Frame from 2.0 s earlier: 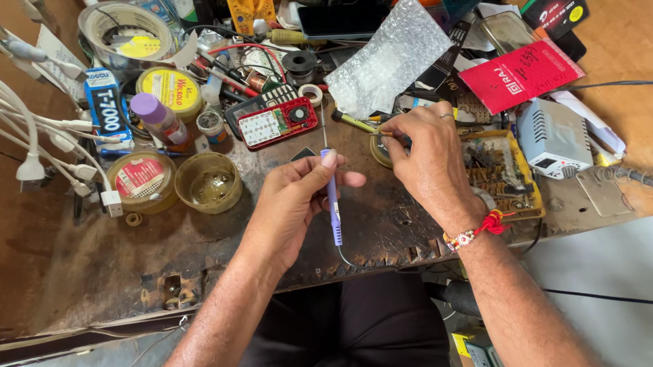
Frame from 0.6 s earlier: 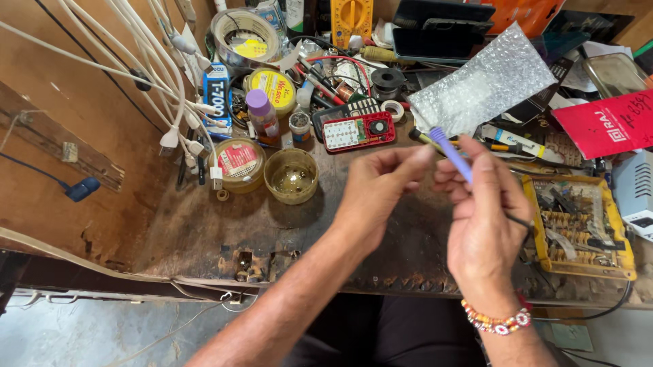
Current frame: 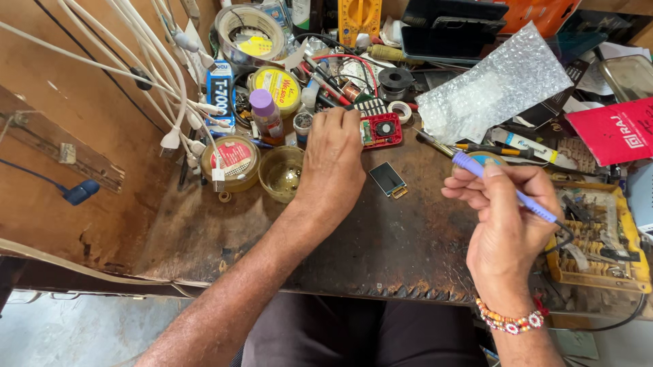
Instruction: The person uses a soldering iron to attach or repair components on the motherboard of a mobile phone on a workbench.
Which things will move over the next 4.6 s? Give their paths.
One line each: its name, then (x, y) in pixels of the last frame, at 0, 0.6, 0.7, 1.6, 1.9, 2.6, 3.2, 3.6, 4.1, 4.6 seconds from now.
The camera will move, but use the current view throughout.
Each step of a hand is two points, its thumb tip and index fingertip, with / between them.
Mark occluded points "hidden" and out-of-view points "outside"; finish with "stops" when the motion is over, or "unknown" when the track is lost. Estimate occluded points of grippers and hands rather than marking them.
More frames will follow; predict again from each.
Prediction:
purple soldering iron: (490, 178) (432, 166) (429, 169) (473, 167) (471, 169) (441, 148) (392, 126) (393, 133) (416, 154) (435, 158)
red phone body with exposed motherboard: (367, 131) (367, 132) (365, 132) (374, 131) (374, 131) (374, 131) (361, 143) (364, 140) (380, 162) (392, 160)
small phone LCD screen: (388, 179) (388, 179) (388, 179) (388, 179) (389, 177) (341, 109) (345, 117) (342, 116) (363, 142) (369, 140)
left hand: (341, 151)/(355, 125) (345, 143)/(351, 131) (346, 145)/(351, 131) (361, 155)/(375, 136) (387, 187)/(390, 162) (355, 117)/(349, 115) (331, 92)/(347, 104) (336, 97)/(343, 100) (377, 146)/(371, 127) (368, 144)/(373, 139)
right hand: (493, 165)/(486, 167) (415, 153)/(421, 155) (413, 158)/(418, 159) (460, 146)/(464, 149) (459, 149)/(463, 151) (422, 141)/(417, 117) (371, 152)/(370, 115) (376, 151)/(375, 122) (387, 184)/(393, 145) (406, 174)/(414, 140)

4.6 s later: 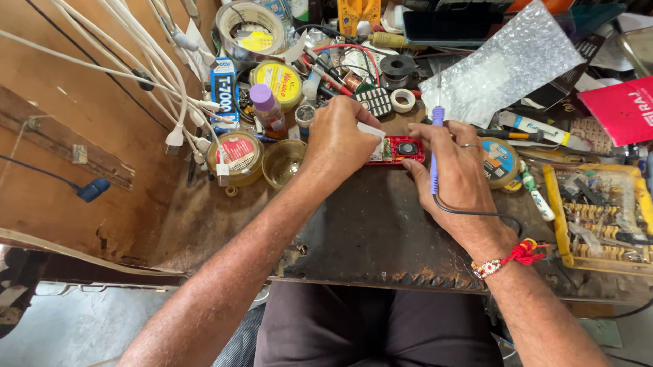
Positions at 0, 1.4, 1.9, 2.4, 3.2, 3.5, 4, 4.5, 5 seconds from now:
purple soldering iron: (436, 146) (447, 140) (445, 140) (445, 141) (445, 142) (449, 142) (460, 141) (462, 142) (441, 148)
right hand: (408, 164)/(414, 128) (398, 175)/(427, 140) (396, 176)/(427, 141) (395, 177)/(426, 143) (397, 178)/(427, 142) (398, 174)/(428, 142) (412, 157)/(440, 140) (415, 154)/(442, 141) (397, 175)/(422, 142)

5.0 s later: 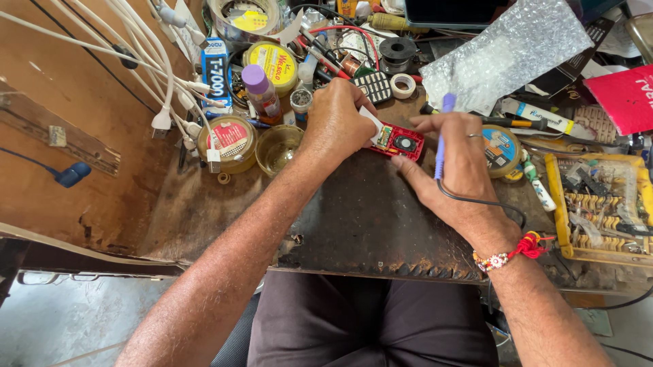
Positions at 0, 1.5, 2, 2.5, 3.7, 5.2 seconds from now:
left hand: (368, 127)/(369, 115) (383, 124)/(371, 110) stops

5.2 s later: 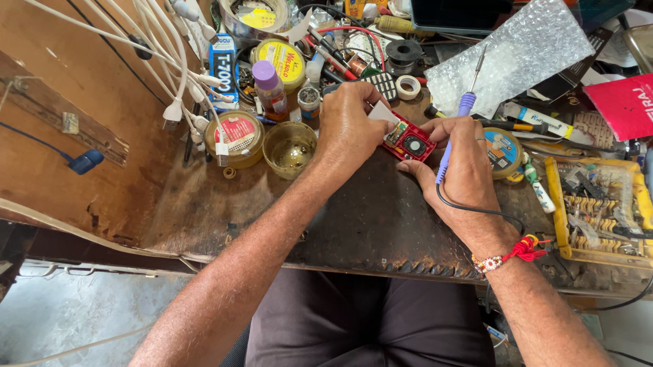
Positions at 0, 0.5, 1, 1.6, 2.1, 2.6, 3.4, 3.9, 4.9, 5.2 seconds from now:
purple soldering iron: (455, 131) (455, 132) (454, 133) (455, 132) (457, 131) (457, 132) (457, 132) (494, 153) (482, 166) (482, 166)
small phone LCD screen: (383, 115) (383, 115) (387, 111) (390, 109) stops
left hand: (390, 124)/(380, 106) (391, 123)/(380, 108) (384, 115)/(382, 106) (387, 104)/(383, 98) (387, 102)/(381, 92) (389, 102)/(382, 93) stops
right hand: (400, 166)/(438, 136) (399, 165)/(438, 134) (401, 165)/(439, 133) (403, 163)/(441, 134) (404, 163)/(442, 131) (404, 163)/(442, 133) (404, 163)/(441, 131) (491, 135)/(468, 111) (456, 157)/(458, 146) (454, 158)/(456, 145)

